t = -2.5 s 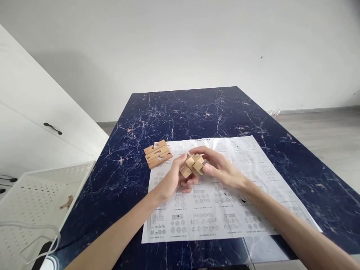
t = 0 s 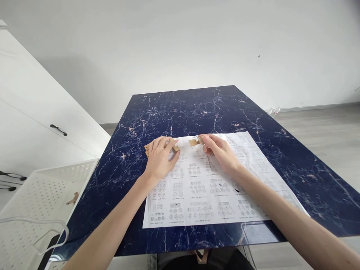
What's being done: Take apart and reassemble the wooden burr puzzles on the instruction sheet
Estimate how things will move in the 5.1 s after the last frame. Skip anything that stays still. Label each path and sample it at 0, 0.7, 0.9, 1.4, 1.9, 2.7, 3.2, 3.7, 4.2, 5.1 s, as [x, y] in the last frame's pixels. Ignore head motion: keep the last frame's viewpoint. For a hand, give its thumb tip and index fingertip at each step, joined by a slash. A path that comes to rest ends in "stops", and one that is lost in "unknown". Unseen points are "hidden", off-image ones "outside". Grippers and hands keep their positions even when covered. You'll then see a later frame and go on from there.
pale notched wooden block: [175, 149] [167, 144] stops
pale notched wooden block: [194, 142] [191, 151] [190, 152] [192, 154] [200, 162] [197, 160] [205, 156] [177, 141] [182, 149] [182, 150]
pale notched wooden block: [200, 140] [197, 148] [195, 151] [197, 151] [202, 157] [202, 151] [213, 143] [197, 148] [192, 152] [187, 149]
left hand: [178, 152]/[179, 143] [185, 147]/[194, 163] [187, 147]/[189, 163] [189, 150]/[190, 166] [198, 161]/[206, 173] [197, 157]/[203, 171] [200, 160]/[205, 172] [176, 146]/[173, 151] [186, 153]/[177, 156] [190, 159]/[181, 139]
right hand: [203, 136]/[198, 144] [196, 155]/[190, 142] [192, 161]/[189, 142] [192, 164]/[189, 144] [212, 169]/[189, 149] [202, 165]/[193, 143] [227, 144]/[201, 135] [188, 155]/[195, 140] [186, 160]/[186, 143] [192, 156]/[186, 148]

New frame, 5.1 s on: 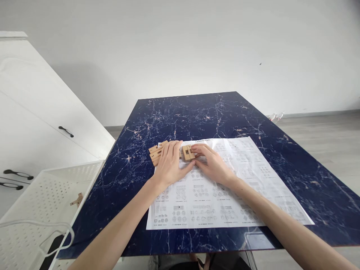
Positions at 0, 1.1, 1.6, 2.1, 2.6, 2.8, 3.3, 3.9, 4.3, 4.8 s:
left hand: [194, 162]/[185, 143] [198, 175]/[201, 171] [198, 173]/[197, 178] [198, 174]/[198, 177] [198, 173]/[201, 173] [198, 173]/[201, 172] [198, 173]/[200, 174] [199, 173]/[201, 174] [198, 173]/[200, 175] [179, 152]/[179, 149]
right hand: [196, 159]/[190, 151] [202, 168]/[200, 172] [203, 170]/[196, 172] [203, 170]/[196, 172] [203, 170]/[198, 172] [203, 170]/[197, 171] [203, 169]/[196, 171] [206, 170]/[199, 171] [204, 169]/[197, 171] [202, 165]/[196, 171]

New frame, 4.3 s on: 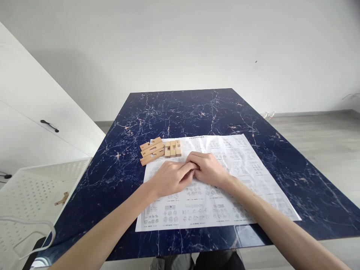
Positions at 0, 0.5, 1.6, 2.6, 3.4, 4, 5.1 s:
flat notched wooden slat: [151, 143] [143, 147] [164, 175] [183, 183] [175, 181] [168, 169] [181, 172]
flat slotted wooden slat: [152, 150] hidden [165, 187] [181, 197] [181, 191] [181, 191] [180, 187]
flat notched wooden slat: [152, 157] hidden [164, 199] [182, 207] [180, 210] [177, 202] [186, 191]
left hand: [190, 172]/[192, 174] [171, 151]/[171, 147] [165, 192]/[163, 169] [182, 207]/[179, 179] [182, 187]/[181, 180] [173, 171]/[175, 174] [176, 179]/[177, 179]
right hand: [196, 168]/[189, 170] [194, 164]/[189, 170] [196, 164]/[190, 169] [197, 164]/[191, 169] [189, 176]/[184, 180] [178, 210]/[171, 180] [180, 201]/[184, 194]

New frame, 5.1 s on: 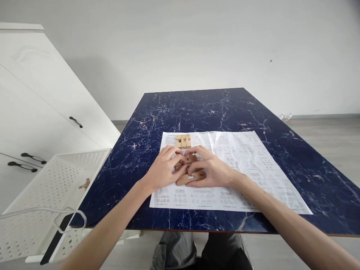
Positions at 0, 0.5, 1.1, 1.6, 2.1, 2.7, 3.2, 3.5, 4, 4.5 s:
flat slotted wooden slat: [188, 173] [188, 173] [189, 168] [184, 152] [180, 144] [180, 145] [181, 145] [182, 146] [182, 148] [181, 151]
flat notched wooden slat: [194, 178] [197, 172] [199, 151] [205, 141] [188, 147] [189, 146] [190, 147] [190, 149] [190, 150] [187, 155]
left hand: [185, 165]/[186, 165] [189, 168]/[188, 165] [190, 173]/[187, 167] [184, 157]/[183, 157] [181, 152]/[184, 143] [183, 158]/[183, 141] [182, 158]/[185, 138] [182, 158]/[186, 139] [183, 159]/[187, 141] [174, 151]/[183, 141]
right hand: [188, 184]/[192, 178] [194, 180]/[198, 181] [204, 153]/[205, 156] [209, 143]/[205, 146] [194, 152]/[193, 157] [196, 148]/[199, 159] [196, 150]/[204, 162] [196, 152]/[204, 163] [194, 152]/[200, 163] [191, 157]/[197, 168]

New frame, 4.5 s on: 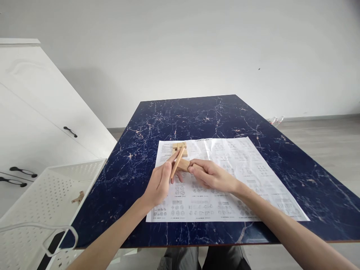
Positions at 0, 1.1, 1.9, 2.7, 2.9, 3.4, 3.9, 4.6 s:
flat notched wooden slat: hidden hidden hidden hidden [182, 166] [186, 167] [186, 150] [189, 169]
flat slotted wooden slat: [178, 161] [183, 164] [184, 168] [172, 158] [162, 155] [164, 158] [167, 159] [176, 173]
flat notched wooden slat: [184, 165] [188, 170] [189, 168] [181, 162] [171, 160] [172, 165] [173, 170] [182, 187]
left hand: [171, 162]/[180, 151] [180, 164]/[183, 178] [182, 163]/[182, 182] [169, 151]/[183, 152] [160, 146]/[174, 149] [161, 148]/[176, 153] [165, 151]/[179, 161] [178, 162]/[174, 181]
right hand: [188, 168]/[195, 178] [184, 177]/[186, 181] [184, 175]/[190, 179] [186, 172]/[184, 167] [184, 177]/[180, 168] [188, 171]/[183, 166] [194, 153]/[194, 158] [195, 165]/[188, 165]

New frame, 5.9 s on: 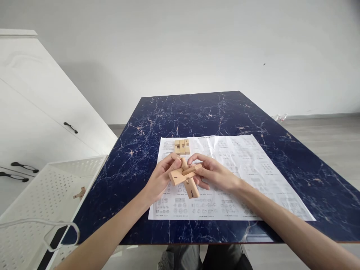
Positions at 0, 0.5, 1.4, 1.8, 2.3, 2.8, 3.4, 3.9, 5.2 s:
pale notched wooden block: [177, 148] [177, 148] [177, 148] [180, 146] [184, 153] [183, 160] [183, 157] [182, 145] [177, 138]
pale notched wooden block: [182, 147] [182, 147] [182, 147] [183, 146] [187, 152] [189, 159] stops
pale notched wooden block: [187, 147] [187, 147] [187, 147] [186, 145] [191, 152] [196, 159] [196, 158] [215, 141] [208, 141]
flat notched wooden slat: [184, 174] [179, 174] [235, 136] [228, 135] [239, 133] stops
flat slotted wooden slat: [187, 170] [187, 170] [238, 132] stops
flat notched wooden slat: [191, 185] [185, 182] [239, 138] stops
left hand: [182, 158]/[179, 171] [178, 154]/[177, 167] [180, 155]/[174, 147] [194, 156]/[185, 134] [198, 163]/[192, 140] [199, 174]/[195, 148] [192, 172]/[187, 153] [189, 154]/[189, 136] [183, 136]/[181, 145]
right hand: [191, 167]/[190, 166] [191, 170]/[192, 173] [240, 128]/[246, 134] [231, 128]/[234, 134] [211, 141]/[213, 138] [207, 145]/[208, 145] [193, 169]/[192, 153] [226, 129]/[208, 145] [210, 136]/[210, 149]

